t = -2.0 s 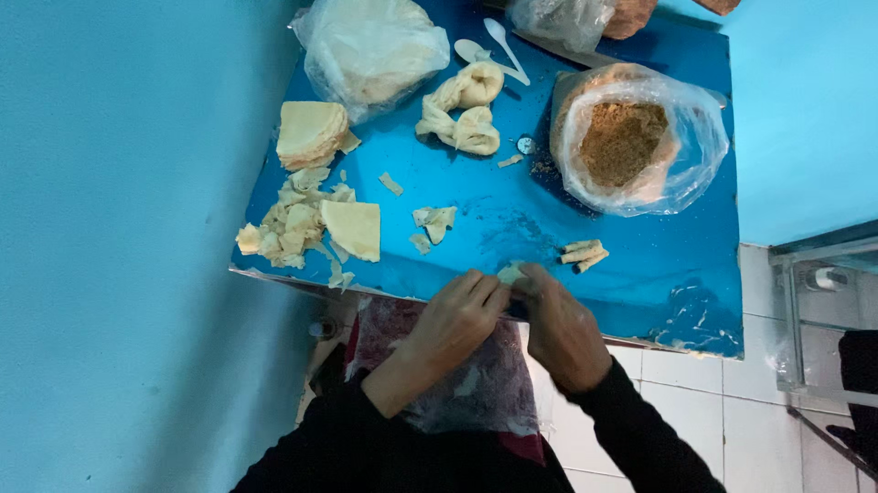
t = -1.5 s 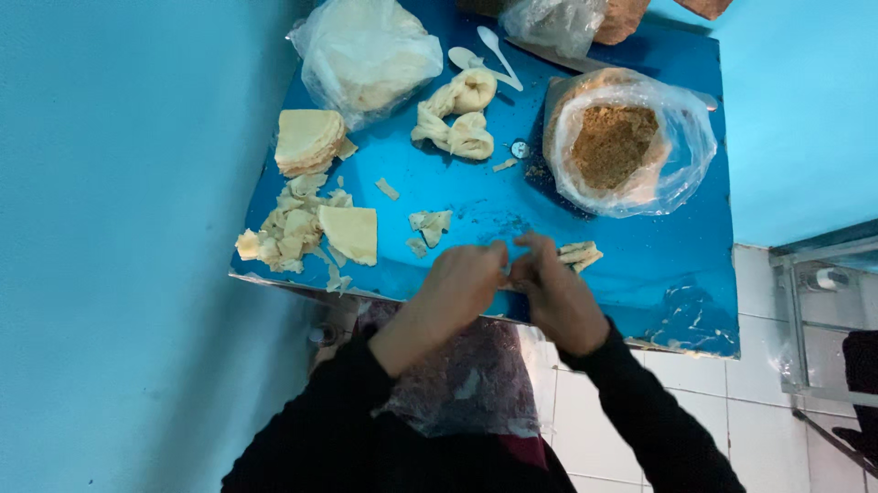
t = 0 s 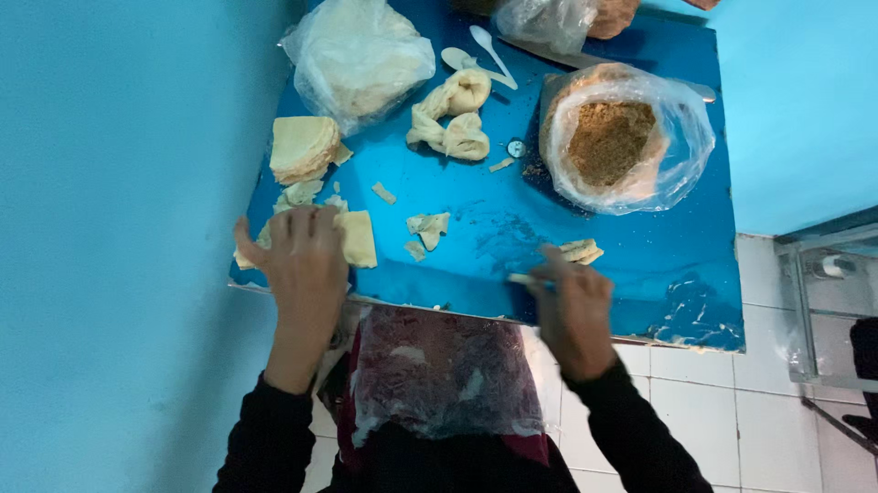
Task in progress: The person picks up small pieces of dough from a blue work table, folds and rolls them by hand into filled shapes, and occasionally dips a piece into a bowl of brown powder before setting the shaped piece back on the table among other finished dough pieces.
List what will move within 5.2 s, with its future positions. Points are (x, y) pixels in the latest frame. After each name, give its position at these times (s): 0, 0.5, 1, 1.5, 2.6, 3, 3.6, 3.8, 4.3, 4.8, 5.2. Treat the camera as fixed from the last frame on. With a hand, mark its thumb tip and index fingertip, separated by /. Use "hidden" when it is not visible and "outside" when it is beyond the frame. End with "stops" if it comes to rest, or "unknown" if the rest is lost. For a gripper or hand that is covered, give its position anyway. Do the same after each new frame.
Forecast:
small filled dough roll: (525, 279) (599, 284) (606, 279) stops
thin stack of dough wrappers: (355, 238) (356, 235) (403, 262) (466, 263) (485, 279) (490, 280) (494, 282) (492, 282) (494, 283) (491, 283) (484, 296)
left hand: (336, 221)/(328, 211) (333, 217)/(330, 213) (384, 238)/(377, 233) (458, 283)/(455, 240) (487, 297)/(482, 265) (486, 298)/(485, 265) (493, 304)/(488, 266) (486, 298)/(485, 263) (490, 305)/(482, 261) (493, 302)/(485, 270) (480, 294)/(481, 275)
right hand: (532, 285)/(544, 250) (584, 276)/(592, 248) (406, 294)/(407, 253) (479, 297)/(502, 251) (505, 302)/(524, 263) (512, 294)/(528, 267) (514, 298)/(532, 273) (514, 301)/(533, 275) (511, 309)/(536, 276) (512, 310)/(532, 275) (509, 300)/(530, 267)

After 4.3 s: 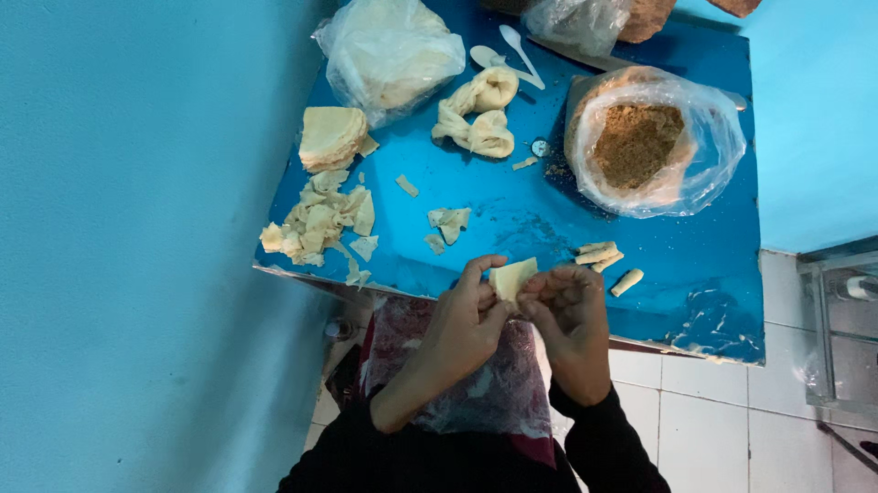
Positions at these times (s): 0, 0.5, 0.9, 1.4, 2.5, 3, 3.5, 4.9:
thin stack of dough wrappers: (513, 279) (510, 280) (502, 291) (380, 232) stops
dough wrapper for a filled roll: hidden hidden (535, 283) (549, 300) (534, 287) (535, 292) (535, 298) (517, 300)
left hand: (509, 300)/(502, 257) (512, 297)/(505, 266) (500, 289)/(501, 271) (382, 228)/(367, 200) (533, 318)/(528, 302) (527, 316)/(525, 310) (533, 322)/(529, 319) (520, 324)/(522, 322)
right hand: (529, 306)/(555, 274) (529, 307)/(552, 274) (527, 297)/(550, 265) (571, 289)/(565, 259) (554, 317)/(585, 278) (552, 318)/(592, 276) (547, 323)/(586, 288) (538, 332)/(581, 292)

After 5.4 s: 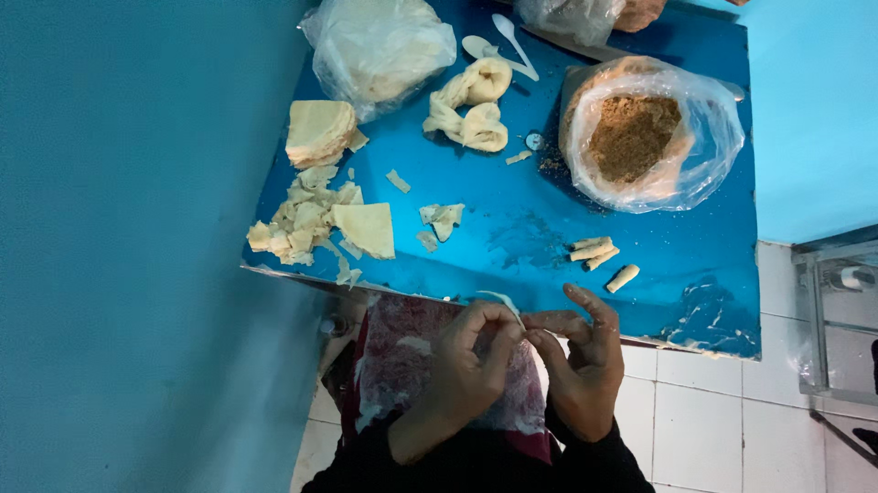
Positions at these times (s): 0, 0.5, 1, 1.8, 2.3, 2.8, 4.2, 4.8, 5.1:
dough wrapper for a filled roll: (508, 305) (512, 309) (513, 310) (510, 311) (520, 318) (526, 320) (524, 271) stops
single translucent dough wrapper: hidden hidden hidden hidden hidden hidden (490, 320) (399, 238) (399, 238)
left hand: (513, 327)/(513, 323) (517, 329)/(517, 326) (518, 332)/(518, 332) (518, 332)/(515, 330) (519, 336)/(521, 338) (511, 328)/(501, 318) (483, 290)/(491, 278) (495, 295)/(497, 284) (492, 323)/(499, 297)
right hand: (532, 332)/(572, 289) (532, 332)/(574, 299) (535, 329)/(572, 298) (534, 338)/(565, 301) (541, 335)/(562, 300) (557, 331)/(572, 295) (523, 318)/(538, 265) (557, 292)/(557, 255) (687, 368)/(675, 325)

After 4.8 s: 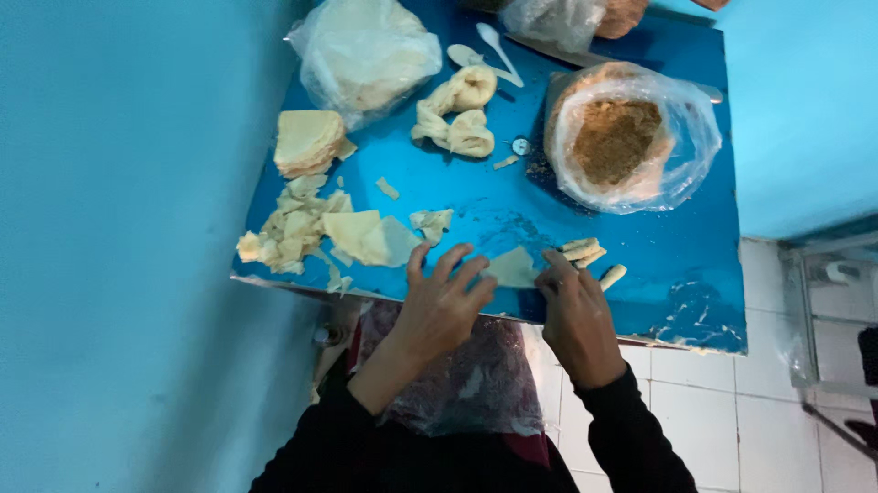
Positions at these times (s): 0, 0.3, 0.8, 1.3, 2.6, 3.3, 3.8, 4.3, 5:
dough wrapper for a filled roll: (512, 270) (512, 270) (512, 270) (512, 270) (483, 289) (484, 294) (518, 252) (496, 282) (496, 282)
left hand: (487, 296)/(488, 285) (485, 324)/(491, 298) (491, 322)/(493, 299) (491, 322)/(493, 298) (472, 318)/(485, 301) (474, 322)/(483, 308) (495, 265)/(506, 249) (400, 205)/(400, 179) (506, 275)/(501, 264)
right hand: (547, 291)/(546, 255) (676, 362)/(663, 320) (687, 376)/(737, 342) (682, 367)/(717, 325) (507, 330)/(496, 264) (522, 330)/(529, 267) (547, 251)/(556, 204) (586, 286)/(588, 241) (516, 277)/(530, 226)

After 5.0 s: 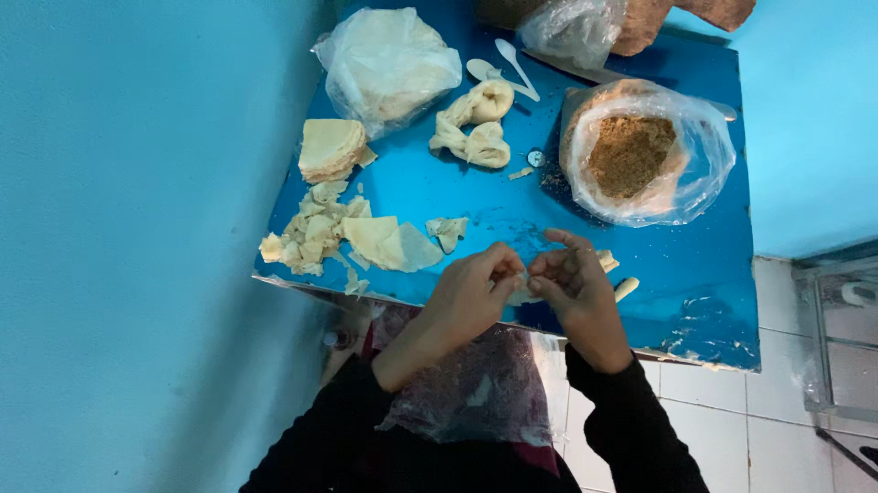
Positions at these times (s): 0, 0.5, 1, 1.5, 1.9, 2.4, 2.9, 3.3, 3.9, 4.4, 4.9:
dough wrapper for a filled roll: (523, 290) (508, 277) (495, 283) (495, 283) (495, 283) (495, 283) (494, 288) (495, 290) (490, 278) (504, 278) (508, 270)
left hand: (521, 280)/(516, 269) (486, 289)/(493, 284) (484, 297)/(491, 291) (490, 299)/(490, 291) (482, 290)/(473, 276) (479, 285)/(472, 279) (484, 286)/(476, 282) (482, 295)/(482, 286) (485, 300)/(495, 289) (490, 285)/(499, 273) (499, 274)/(498, 275)
right hand: (532, 283)/(547, 233) (516, 291)/(522, 239) (636, 194)/(652, 171) (568, 149)/(604, 88) (583, 157)/(626, 87) (495, 287)/(508, 263) (531, 299)/(530, 273) (542, 301)/(539, 260) (523, 305)/(526, 268) (509, 279)/(516, 236) (517, 277)/(524, 244)

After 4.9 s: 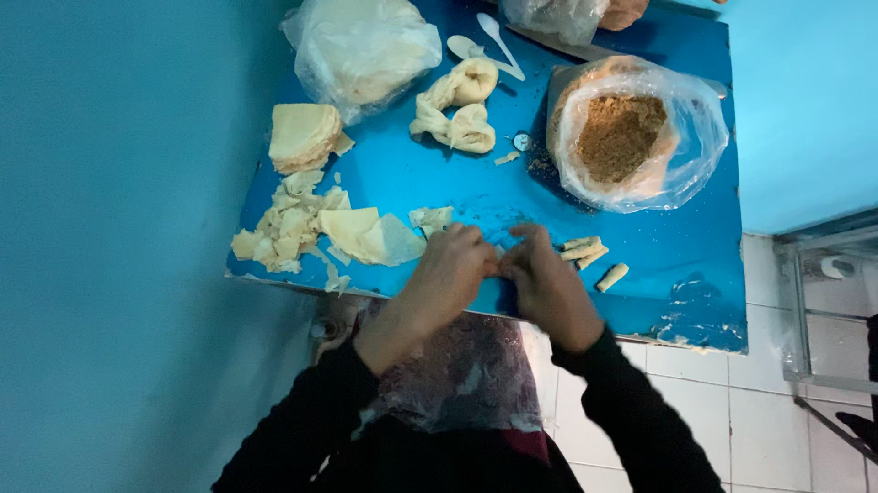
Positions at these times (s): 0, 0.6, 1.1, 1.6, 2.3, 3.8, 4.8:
thin stack of dough wrappers: (350, 231) (350, 231) (350, 231) (350, 231) (350, 231) (347, 229) (559, 220)
dough wrapper for a filled roll: (499, 264) (495, 282) (490, 271) (503, 270) (604, 258) hidden hidden
single translucent dough wrapper: (397, 241) (397, 241) (397, 241) (397, 241) (397, 241) (368, 232) hidden
bunch of filled dough rolls: (584, 251) (584, 251) (584, 251) (584, 251) hidden (431, 347) (420, 361)
left hand: (488, 264)/(488, 264) (479, 286)/(485, 272) (499, 293)/(485, 243) (495, 254)/(493, 231) (581, 256)/(584, 238) (398, 323)/(432, 313) (387, 338)/(422, 325)
right hand: (507, 267)/(514, 232) (516, 279)/(518, 245) (519, 302)/(511, 257) (543, 283)/(541, 251) (614, 288)/(615, 245) (362, 234)/(355, 198) (586, 251)/(570, 231)

